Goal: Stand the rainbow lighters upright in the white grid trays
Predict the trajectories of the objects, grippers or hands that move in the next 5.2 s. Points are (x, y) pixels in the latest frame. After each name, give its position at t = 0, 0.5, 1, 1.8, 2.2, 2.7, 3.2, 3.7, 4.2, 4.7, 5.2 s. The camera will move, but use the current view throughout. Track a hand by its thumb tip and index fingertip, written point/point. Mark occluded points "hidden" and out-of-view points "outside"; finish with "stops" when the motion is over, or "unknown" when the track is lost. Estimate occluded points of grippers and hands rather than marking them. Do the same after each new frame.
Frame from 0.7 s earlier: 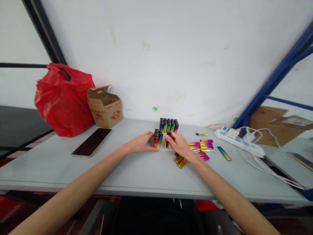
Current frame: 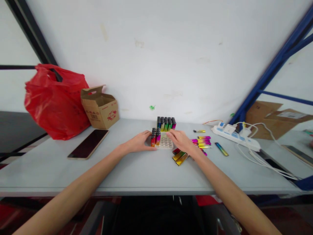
white grid tray: (163, 143) (163, 143) (164, 143) (163, 143) (163, 143) (162, 146) (163, 143) (164, 143) (164, 143) (163, 147) (164, 150)
pink and gold lighter: (204, 138) (202, 137) (187, 128) (173, 134) (171, 132) (161, 140) (159, 135) (159, 135) (159, 135) hidden hidden
silver and gold lighter: (200, 131) (200, 131) (200, 131) (200, 131) (200, 131) (200, 131) (200, 131) (200, 131) (193, 126) (182, 126) (171, 133)
left hand: (158, 150)/(154, 139) (158, 150)/(154, 139) (157, 150)/(154, 139) (158, 150)/(155, 139) (158, 150)/(155, 139) (158, 150)/(155, 140) (158, 150)/(155, 139) (158, 150)/(155, 139) (158, 150)/(155, 139) (155, 153)/(156, 140) (157, 157)/(158, 142)
right hand: (167, 133)/(168, 138) (205, 138)/(199, 135) (183, 128)/(183, 125) (167, 130)/(173, 139) (166, 131)/(169, 137) (159, 138)/(165, 145) (173, 130)/(173, 135) (204, 126)/(199, 124) (189, 126)/(190, 127) (177, 124)/(183, 134) (169, 129)/(170, 136)

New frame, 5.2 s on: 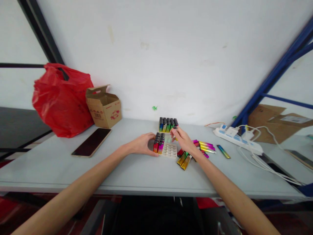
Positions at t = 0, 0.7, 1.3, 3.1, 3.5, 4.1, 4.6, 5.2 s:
silver and gold lighter: (174, 134) (169, 137) (166, 137) (166, 137) (166, 137) hidden hidden hidden
pink and gold lighter: hidden hidden hidden (184, 129) (177, 132) (168, 136) (165, 138) (165, 138)
right hand: (172, 130)/(172, 136) (168, 135)/(172, 141) (189, 132)/(185, 131) (178, 125)/(182, 135) unknown

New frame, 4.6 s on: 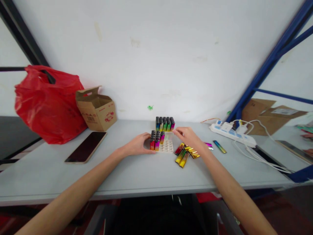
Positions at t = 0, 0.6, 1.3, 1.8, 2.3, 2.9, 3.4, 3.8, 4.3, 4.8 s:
pink and gold lighter: hidden (186, 137) (184, 127) (177, 132) (173, 130) (165, 138) (163, 140) stops
pink and gold lighter: (197, 155) (197, 155) (197, 155) (197, 155) (197, 155) (197, 155) (197, 155) (198, 155) (203, 143) (181, 123)
right hand: (173, 132)/(175, 137) (190, 139)/(189, 138) (184, 121)/(183, 124) (170, 129)/(177, 138) (169, 129)/(171, 136) (162, 140)/(167, 143) (178, 134)/(179, 138) (203, 156)/(198, 153) (208, 143)/(206, 143) (182, 117)/(180, 120)

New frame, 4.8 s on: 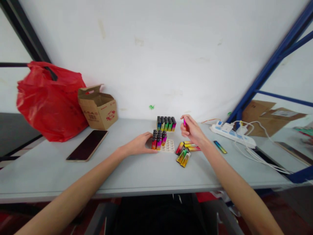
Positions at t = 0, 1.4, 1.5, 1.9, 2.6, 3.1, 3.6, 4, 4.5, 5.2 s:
pink and gold lighter: (185, 123) (169, 138) (167, 141) (166, 140) (164, 142) stops
blue and gold lighter: (220, 147) (220, 147) (220, 147) (220, 147) (214, 138) (211, 131) (192, 132) (174, 133) (178, 135) (177, 133)
right hand: (184, 116)/(182, 120) (167, 137)/(169, 141) (165, 139)/(168, 143) (163, 141)/(164, 141) (209, 135)/(208, 134) (205, 130)/(206, 132) unknown

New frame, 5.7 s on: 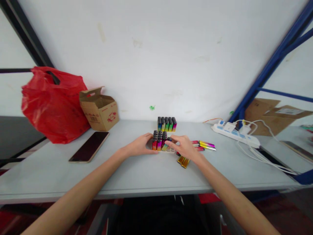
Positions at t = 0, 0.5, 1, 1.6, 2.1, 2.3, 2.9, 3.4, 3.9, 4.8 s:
pink and gold lighter: (208, 144) (208, 144) (207, 144) (182, 124) (178, 132) (177, 134) (173, 135) (169, 136) stops
red and gold lighter: (195, 142) (195, 142) (195, 142) (195, 142) (195, 142) (195, 142) (195, 142) (195, 142) (195, 142) (185, 129)
right hand: (165, 141)/(172, 148) (175, 134)/(177, 140) (205, 144)/(204, 144) (182, 122)/(182, 121) (171, 128)/(174, 136) (170, 131)/(177, 139) (169, 132)/(173, 139) (167, 137)/(169, 140) (189, 138)/(187, 137) (183, 124)/(182, 129)

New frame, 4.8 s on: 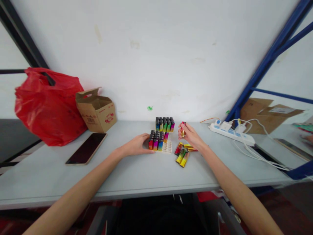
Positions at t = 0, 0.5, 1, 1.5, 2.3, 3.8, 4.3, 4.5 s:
red and gold lighter: (183, 129) (179, 133) (179, 134) (174, 133) (168, 138) (166, 139) stops
silver and gold lighter: (205, 150) (205, 150) (205, 150) (205, 150) (205, 150) (206, 152) (198, 132) (183, 122)
right hand: (181, 124)/(180, 129) (177, 126)/(181, 137) (176, 127)/(180, 138) (170, 132)/(172, 135) (167, 136)/(171, 142) (209, 154)/(203, 150) (196, 133)/(195, 131) (180, 121)/(180, 127)

